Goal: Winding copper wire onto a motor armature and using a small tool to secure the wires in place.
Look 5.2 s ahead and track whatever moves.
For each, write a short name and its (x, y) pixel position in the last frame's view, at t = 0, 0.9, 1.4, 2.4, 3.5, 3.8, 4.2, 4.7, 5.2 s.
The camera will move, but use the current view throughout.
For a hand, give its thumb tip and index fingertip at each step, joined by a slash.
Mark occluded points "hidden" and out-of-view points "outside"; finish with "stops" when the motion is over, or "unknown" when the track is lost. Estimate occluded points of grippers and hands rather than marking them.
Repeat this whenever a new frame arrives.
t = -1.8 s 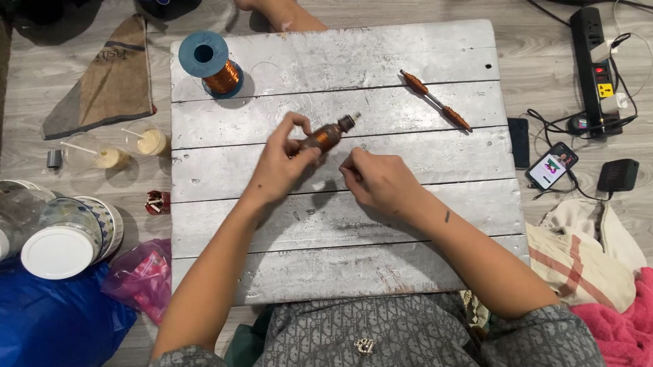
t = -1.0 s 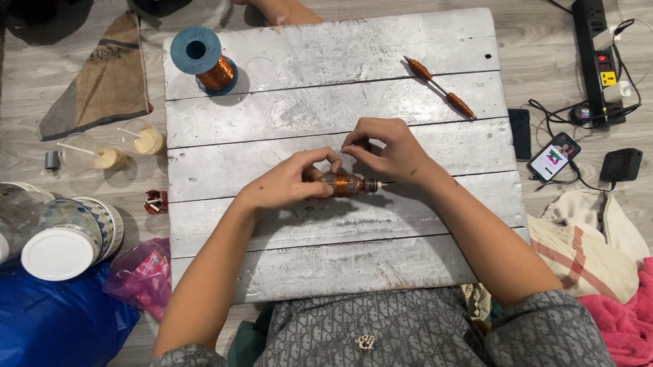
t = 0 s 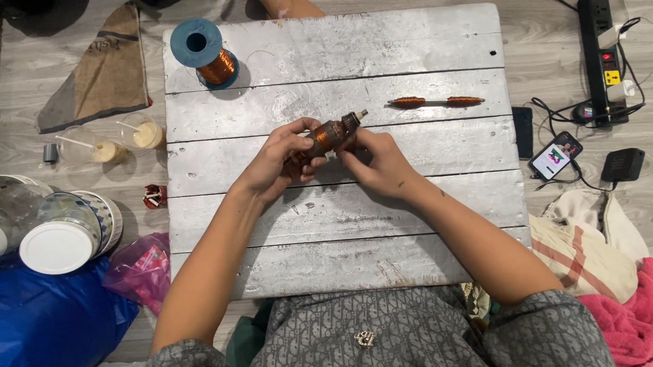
motor armature with copper windings: (324, 138) (332, 146) (327, 142) (337, 160) (308, 120) (288, 106) (231, 89) (130, 87) (198, 87)
thin metal rod wrapped in copper wire: (436, 102) (436, 102) (436, 102) (436, 102) (330, 152) (351, 136) (390, 111) (472, 75) (456, 86)
left hand: (312, 138)/(319, 128) (326, 147)/(324, 138) (315, 140)/(322, 132) (335, 168)/(331, 155) (317, 128)/(312, 143) (295, 112)/(293, 126) (227, 85)/(238, 98) (110, 86)/(132, 78) (187, 79)/(201, 90)
right hand: (342, 156)/(337, 151) (340, 163)/(337, 159) (339, 159)/(341, 157) (348, 148)/(348, 144) (333, 152)/(319, 141) (347, 134)/(344, 131) (391, 117)/(379, 109) (473, 89)/(462, 73) (467, 99)/(459, 78)

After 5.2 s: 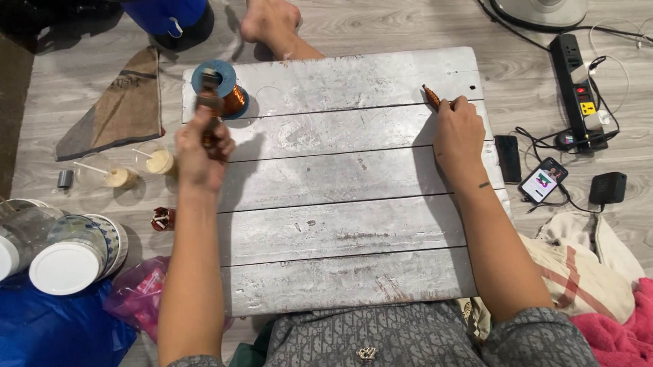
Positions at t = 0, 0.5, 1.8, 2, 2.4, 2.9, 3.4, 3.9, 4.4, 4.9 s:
motor armature with copper windings: (209, 109) (314, 144) (331, 153) (329, 154) (335, 148) (327, 139) (331, 152) (347, 194) (326, 170) (328, 164)
left hand: (200, 102)/(212, 112) (325, 151)/(320, 158) (334, 176)/(333, 155) (332, 177)/(331, 148) (334, 163)/(335, 144) (321, 146)/(328, 132) (324, 153)/(325, 142) (339, 193)/(340, 182) (329, 175)/(321, 168) (322, 164)/(317, 161)
right hand: (452, 121)/(444, 103) (329, 170)/(333, 157) (337, 156)/(333, 153) (336, 155)/(331, 152) (337, 154)/(334, 147) (339, 154)/(328, 143) (328, 171)/(333, 171) (346, 164)/(345, 164) (336, 174)/(332, 168) (332, 176)/(329, 169)

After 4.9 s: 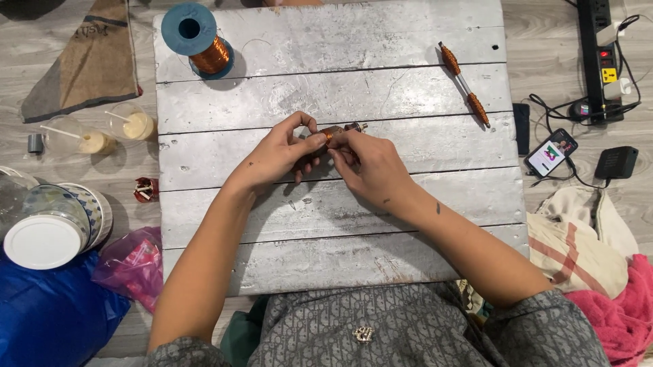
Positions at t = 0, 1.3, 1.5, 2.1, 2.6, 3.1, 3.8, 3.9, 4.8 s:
motor armature with copper windings: (329, 138) (327, 151) (329, 147) (323, 136) (333, 162) (324, 124) (318, 116) (312, 112) (215, 66)
thin metal rod wrapped in copper wire: (464, 86) (464, 86) (464, 86) (464, 86) (464, 86) (464, 86) (464, 86) (388, 128) (418, 106)
left hand: (322, 138)/(316, 133) (326, 152)/(324, 140) (323, 144)/(322, 135) (310, 129)/(315, 116) (337, 168)/(331, 148) (324, 128)/(329, 120) (325, 131)/(325, 132) (319, 126)/(320, 131) (216, 66)/(223, 86)
right hand: (334, 152)/(331, 144) (339, 153)/(336, 151) (336, 156)/(335, 154) (341, 149)/(343, 151) (345, 155)/(345, 154) (340, 156)/(341, 150) (348, 144)/(343, 129) (358, 146)/(357, 113) (401, 108)/(396, 94)

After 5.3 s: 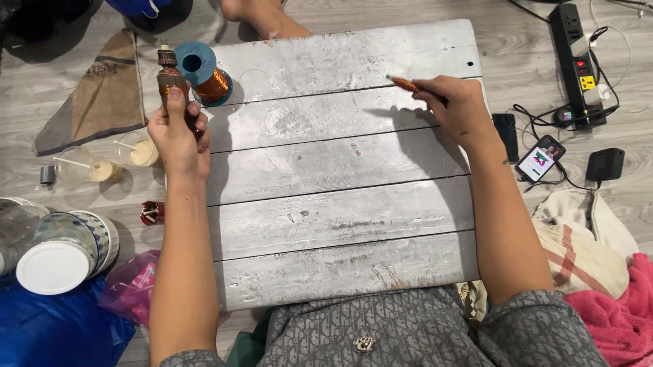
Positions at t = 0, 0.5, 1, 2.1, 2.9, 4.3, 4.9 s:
motor armature with copper windings: (174, 92) (233, 99) (311, 139) (347, 181) (322, 154) (327, 168) (319, 138)
left hand: (171, 85)/(188, 92) (243, 102)/(243, 120) (321, 156)/(316, 136) (341, 178)/(336, 173) (313, 145)/(311, 144) (324, 154)/(327, 154) (326, 154)/(310, 127)
right hand: (416, 91)/(411, 82) (420, 100)/(415, 89) (328, 166)/(324, 169) (344, 148)/(342, 147) (334, 166)/(336, 167) (336, 159)/(335, 156) (337, 158)/(337, 158)

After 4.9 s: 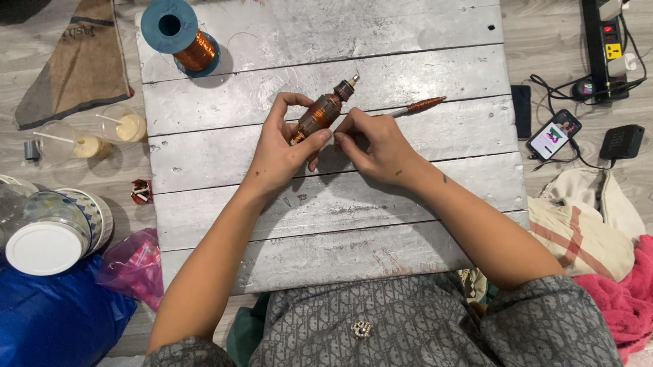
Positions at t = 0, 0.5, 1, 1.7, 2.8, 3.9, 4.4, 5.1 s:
motor armature with copper windings: (319, 114) (307, 106) (310, 111) (326, 125) (293, 107) (159, 75) (161, 76) (126, 74)
thin metal rod wrapped in copper wire: (396, 109) (396, 109) (396, 109) (396, 109) (367, 114) (445, 122) (450, 114) (448, 121)
left hand: (328, 133)/(310, 101) (320, 123)/(307, 97) (314, 125)/(312, 113) (315, 122)/(337, 118) (312, 124)/(307, 115) (185, 76)/(187, 72) (184, 83)/(184, 75) (150, 81)/(151, 72)
right hand: (340, 137)/(340, 137) (340, 143)/(341, 143) (345, 132)/(346, 131) (335, 138)/(338, 133) (363, 117)/(358, 112) (421, 111)/(402, 103) (431, 104)/(413, 88) (424, 116)/(404, 105)

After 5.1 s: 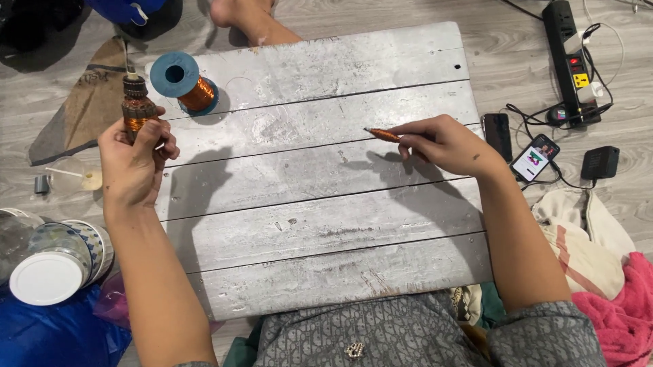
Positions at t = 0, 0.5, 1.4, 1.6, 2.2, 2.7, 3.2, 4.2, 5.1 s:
motor armature with copper windings: (139, 113) (134, 112) (100, 109) (93, 111) (91, 112) (109, 112) (194, 122) (284, 180) (272, 155)
thin metal rod wrapped in copper wire: (406, 141) (422, 138) (410, 145) (405, 141) (411, 142) (411, 114) (410, 116) (420, 132) (420, 132)
left hand: (159, 118)/(160, 112) (149, 114)/(154, 111) (112, 108)/(119, 107) (106, 110)/(112, 110) (105, 111)/(112, 111) (130, 112)/(132, 112) (216, 131)/(212, 123) (267, 188)/(277, 165) (260, 163)/(252, 142)
right hand: (402, 142)/(384, 134) (421, 133)/(407, 134) (401, 130)/(394, 134) (402, 141)/(390, 127) (405, 149)/(398, 135) (411, 116)/(411, 109) (410, 119)/(420, 97) (309, 180)/(306, 181) (298, 180)/(299, 179)

